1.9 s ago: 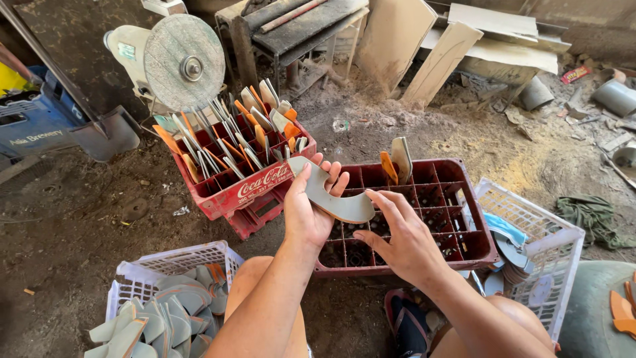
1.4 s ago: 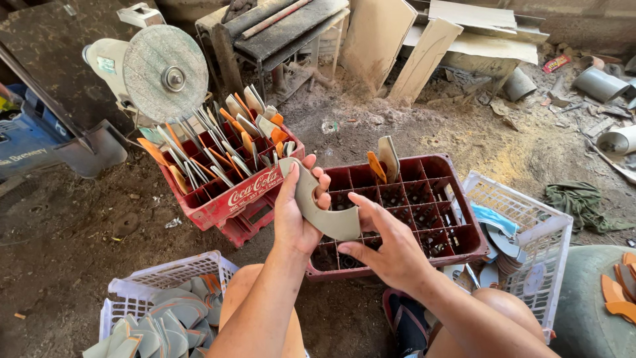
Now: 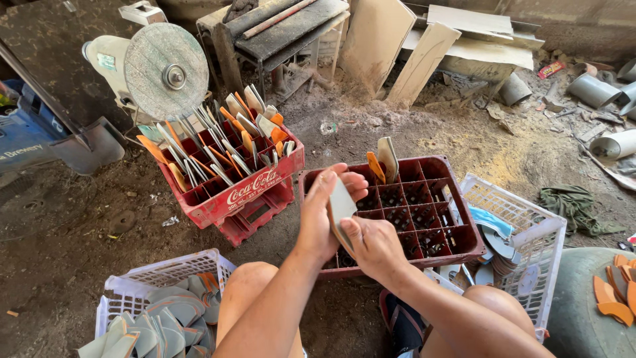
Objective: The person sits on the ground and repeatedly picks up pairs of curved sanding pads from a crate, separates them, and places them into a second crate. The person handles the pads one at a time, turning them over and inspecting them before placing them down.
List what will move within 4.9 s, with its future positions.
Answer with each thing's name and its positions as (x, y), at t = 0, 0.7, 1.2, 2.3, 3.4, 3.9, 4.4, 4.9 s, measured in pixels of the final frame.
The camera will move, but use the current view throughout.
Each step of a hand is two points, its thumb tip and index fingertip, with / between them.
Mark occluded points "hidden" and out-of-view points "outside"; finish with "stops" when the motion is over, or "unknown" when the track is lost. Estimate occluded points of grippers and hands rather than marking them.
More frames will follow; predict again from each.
stack of gray and orange curved pads: (341, 211) (334, 240) (337, 215) (335, 224) (424, 209) stops
gray curved pad: (387, 159) (387, 159) (387, 159) (387, 159) (387, 159) (412, 129) (335, 183) (330, 192)
gray curved pad: (392, 157) (392, 157) (392, 157) (392, 157) (392, 157) (416, 128) (332, 184) (318, 191)
left hand: (331, 176)/(345, 173) (324, 167)/(327, 191) (310, 170)/(333, 170) (321, 170)/(326, 194) (343, 187)/(352, 188) (335, 185)/(342, 188) (335, 175)/(335, 163) (327, 176)/(339, 165)
right hand: (345, 218)/(354, 238) (334, 219)/(341, 241) (348, 205)/(343, 223) (330, 236)/(332, 229) (409, 176)/(425, 173) (414, 137)/(418, 144) (340, 200)/(345, 187) (337, 211)/(349, 180)

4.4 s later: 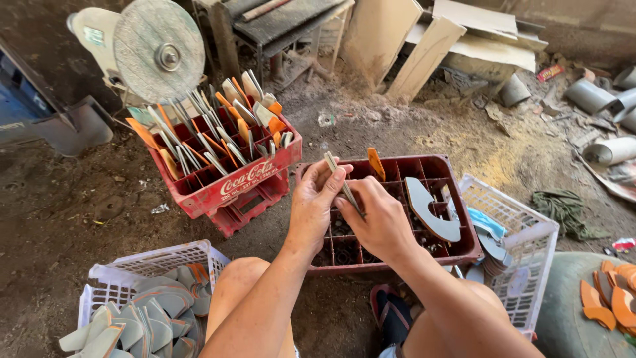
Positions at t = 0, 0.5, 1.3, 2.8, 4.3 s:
gray curved pad: (343, 185) (338, 194) (367, 188) (355, 179) (319, 200)
gray curved pad: (340, 186) (325, 192) (336, 212) (345, 211) (311, 202)
orange curved pad: (377, 164) (377, 164) (377, 164) (377, 164) (312, 174)
left hand: (339, 174)/(339, 161) (331, 174)/(343, 164) (324, 172)/(337, 165) (314, 168)/(333, 161) (272, 156)/(296, 149)
right hand: (343, 200)/(349, 187) (339, 211)/(352, 180) (362, 196)/(370, 170) (365, 199)/(363, 182) (331, 223)/(346, 196)

